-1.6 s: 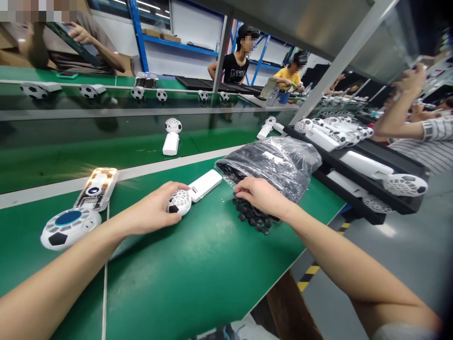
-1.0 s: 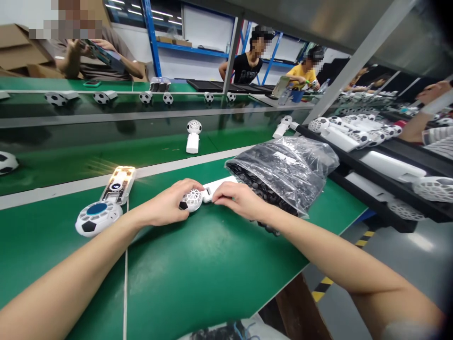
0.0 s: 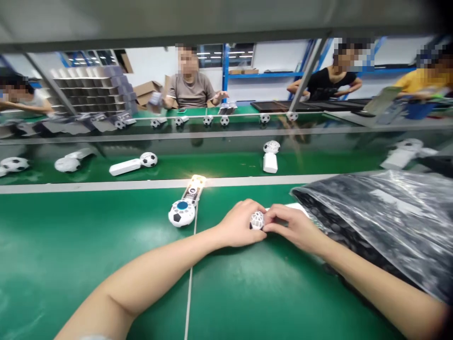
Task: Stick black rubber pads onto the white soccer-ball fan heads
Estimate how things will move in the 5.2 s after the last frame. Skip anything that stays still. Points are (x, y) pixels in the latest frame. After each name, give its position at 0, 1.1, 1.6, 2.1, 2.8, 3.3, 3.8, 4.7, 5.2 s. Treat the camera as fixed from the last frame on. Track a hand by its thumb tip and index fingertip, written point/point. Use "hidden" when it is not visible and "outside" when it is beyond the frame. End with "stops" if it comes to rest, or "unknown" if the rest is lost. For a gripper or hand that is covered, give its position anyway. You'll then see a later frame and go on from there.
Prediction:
white soccer-ball fan with plain white handle: (270, 218) (245, 147) stops
soccer-ball fan with blue display and lit clear handle: (188, 201) (191, 200) (238, 223) (240, 225) (237, 225) (241, 224) (245, 224) (238, 216) (231, 207)
small black rubber pad: hidden hidden (280, 242) (251, 242) hidden hidden hidden hidden hidden
left hand: (266, 235)/(266, 216) (197, 222)/(193, 195) (228, 249)/(240, 222) (233, 250)/(243, 222) (240, 245)/(245, 222) unknown
right hand: (264, 226)/(269, 228) (323, 237)/(317, 232) (286, 245)/(278, 243) (253, 246)/(253, 248) (240, 244)/(246, 244) unknown

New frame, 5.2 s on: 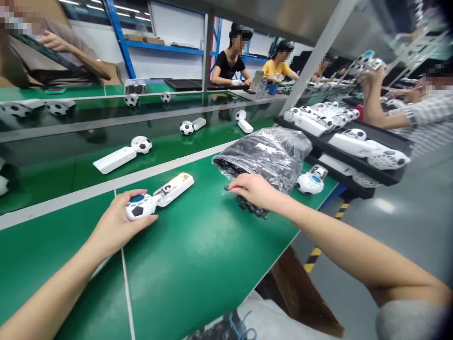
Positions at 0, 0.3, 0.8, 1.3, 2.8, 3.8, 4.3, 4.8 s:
soccer-ball fan with blue display and lit clear handle: (159, 198) (156, 204) (168, 216) (167, 218) (167, 218) (168, 225) stops
left hand: (155, 214)/(146, 194) (146, 221)/(144, 196) (145, 234)/(157, 202) (146, 233)/(158, 204) (156, 225)/(158, 204) (159, 237)/(154, 207) (155, 230)/(154, 206) (154, 227)/(150, 204)
right hand: (233, 187)/(229, 189) (227, 189)/(224, 192) (210, 190)/(204, 191) (179, 210)/(179, 209) (160, 222)/(163, 213) (153, 235)/(154, 209) (150, 228)/(153, 209) (153, 226)/(153, 209)

